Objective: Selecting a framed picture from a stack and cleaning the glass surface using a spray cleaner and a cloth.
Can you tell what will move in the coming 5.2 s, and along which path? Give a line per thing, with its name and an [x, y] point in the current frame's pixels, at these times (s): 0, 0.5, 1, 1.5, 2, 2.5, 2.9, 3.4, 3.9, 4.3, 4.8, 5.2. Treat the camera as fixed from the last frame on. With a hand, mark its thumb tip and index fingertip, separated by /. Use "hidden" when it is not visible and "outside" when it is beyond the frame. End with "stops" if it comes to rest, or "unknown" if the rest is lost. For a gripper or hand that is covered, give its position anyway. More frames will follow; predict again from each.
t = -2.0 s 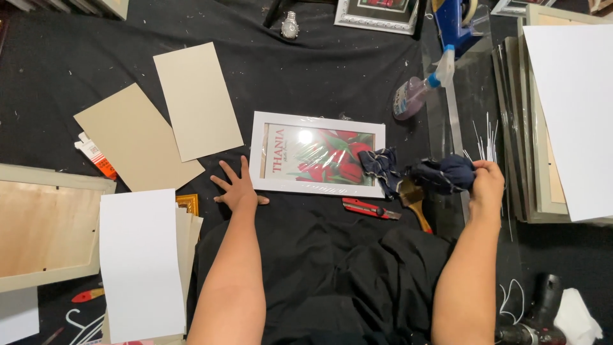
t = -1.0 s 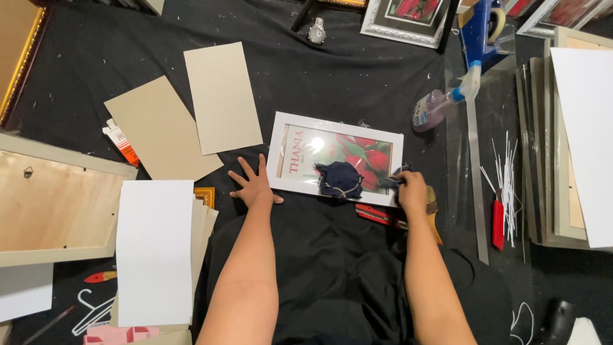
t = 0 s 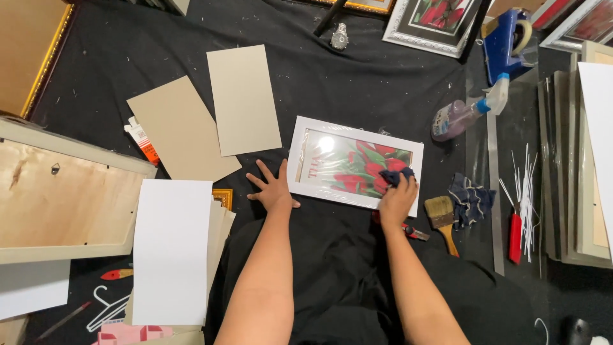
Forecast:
dark navy wiping cloth: [395, 177] [378, 185] [293, 168] [332, 157] [402, 164] [351, 143] [357, 147] [381, 156] [306, 152] [399, 179] [367, 179] [320, 175]
right hand: [395, 189]/[401, 174] [379, 196]/[375, 183] [295, 187]/[287, 168] [330, 170]/[331, 151] [399, 172]/[407, 158] [352, 157]/[348, 139] [353, 159]/[357, 142] [380, 166]/[382, 149] [308, 168]/[302, 150] [391, 191]/[396, 175] [369, 194]/[369, 174] [319, 191]/[317, 175]

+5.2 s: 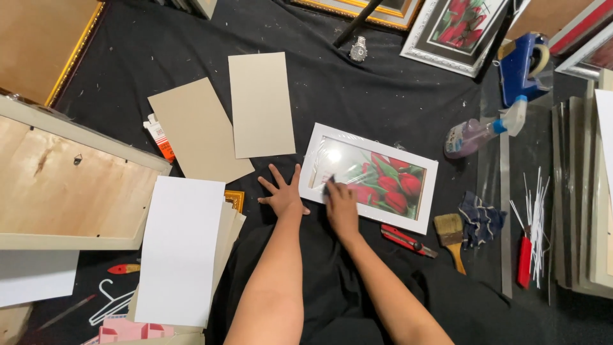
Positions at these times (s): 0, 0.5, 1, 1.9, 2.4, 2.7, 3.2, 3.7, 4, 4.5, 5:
dark navy wiping cloth: [330, 184] [320, 160] [331, 145] [362, 170] [378, 186] [388, 173] [403, 168] [416, 161] [411, 204] [324, 184] [418, 195]
right hand: [329, 200]/[327, 183] [322, 171]/[318, 162] [333, 152]/[331, 144] [367, 176]/[362, 171] [385, 189]/[379, 186] [393, 180]/[387, 174] [409, 175]/[404, 167] [423, 168]/[420, 158] [419, 214]/[415, 205] [329, 192]/[320, 187] [418, 204]/[425, 194]

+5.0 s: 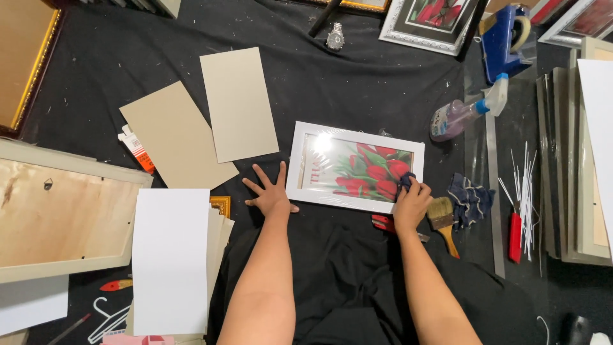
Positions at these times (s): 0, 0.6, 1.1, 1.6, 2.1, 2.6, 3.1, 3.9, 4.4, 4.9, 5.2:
dark navy wiping cloth: [406, 181] [355, 162] [309, 143] [410, 163] [304, 139] [307, 149] [301, 186] [331, 156] [350, 180] [366, 196] [385, 153]
right hand: [407, 191]/[412, 180] [356, 174]/[355, 158] [309, 154]/[308, 142] [411, 167]/[418, 159] [304, 148]/[305, 140] [311, 158]/[307, 149] [309, 195]/[305, 187] [341, 160]/[335, 152] [361, 181]/[352, 176] [376, 202]/[366, 195] [392, 158]/[387, 148]

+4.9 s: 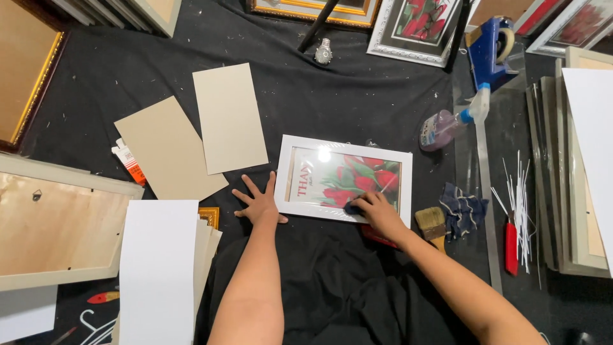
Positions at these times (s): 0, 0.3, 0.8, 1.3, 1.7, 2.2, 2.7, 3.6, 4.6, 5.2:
dark navy wiping cloth: [353, 206] [372, 163] [377, 198] [383, 181] [384, 209] [299, 199] [393, 210] [364, 202] [374, 207] [363, 186]
left hand: [284, 223]/[271, 173] [285, 224]/[271, 173] [285, 224]/[272, 173] [284, 225]/[271, 174] [286, 227]/[266, 180] [283, 207]/[273, 198] [281, 203]/[273, 200] [367, 216]/[366, 205] [380, 215]/[385, 213] [371, 197]/[372, 189]
right hand: [364, 213]/[353, 205] [380, 168]/[374, 158] [388, 201]/[381, 191] [391, 187]/[388, 176] [392, 219]/[388, 205] [307, 210]/[300, 196] [402, 219]/[397, 206] [400, 205]/[411, 195] stops

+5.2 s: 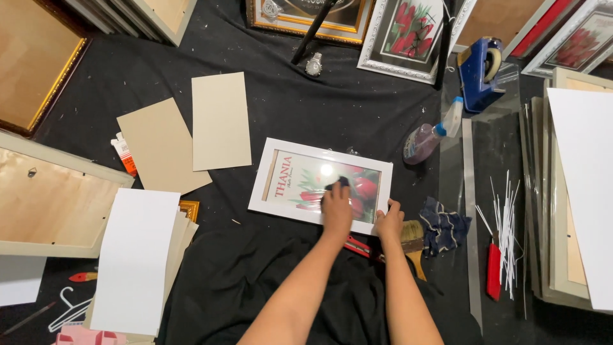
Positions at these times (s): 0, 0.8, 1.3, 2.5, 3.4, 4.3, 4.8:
dark navy wiping cloth: [338, 187] [268, 193] [277, 153] [374, 175] [365, 208] [352, 212] [267, 199]
left hand: [345, 198]/[346, 191] [270, 205]/[271, 196] [283, 159]/[283, 151] [373, 182]/[379, 175] [363, 216]/[369, 215] [365, 219]/[368, 219] [272, 204]/[277, 201]

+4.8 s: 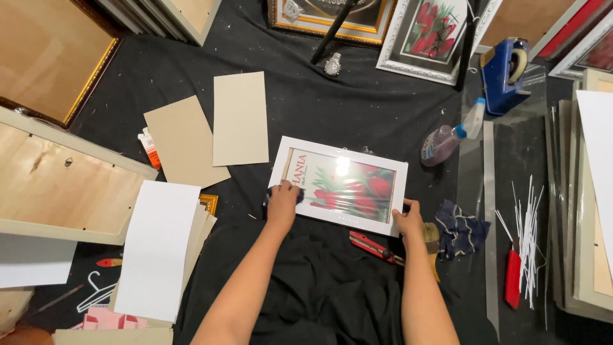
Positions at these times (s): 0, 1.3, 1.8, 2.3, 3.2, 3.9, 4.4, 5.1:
dark navy wiping cloth: [285, 195] [369, 170] [378, 205] [382, 190] [365, 206] [329, 193] [304, 171] [324, 161]
left hand: [290, 199]/[295, 197] [376, 173]/[379, 170] [380, 216]/[389, 210] [389, 201]/[392, 195] [376, 217]/[378, 220] [340, 199]/[342, 198] [305, 184]/[312, 171] [324, 173]/[330, 159]

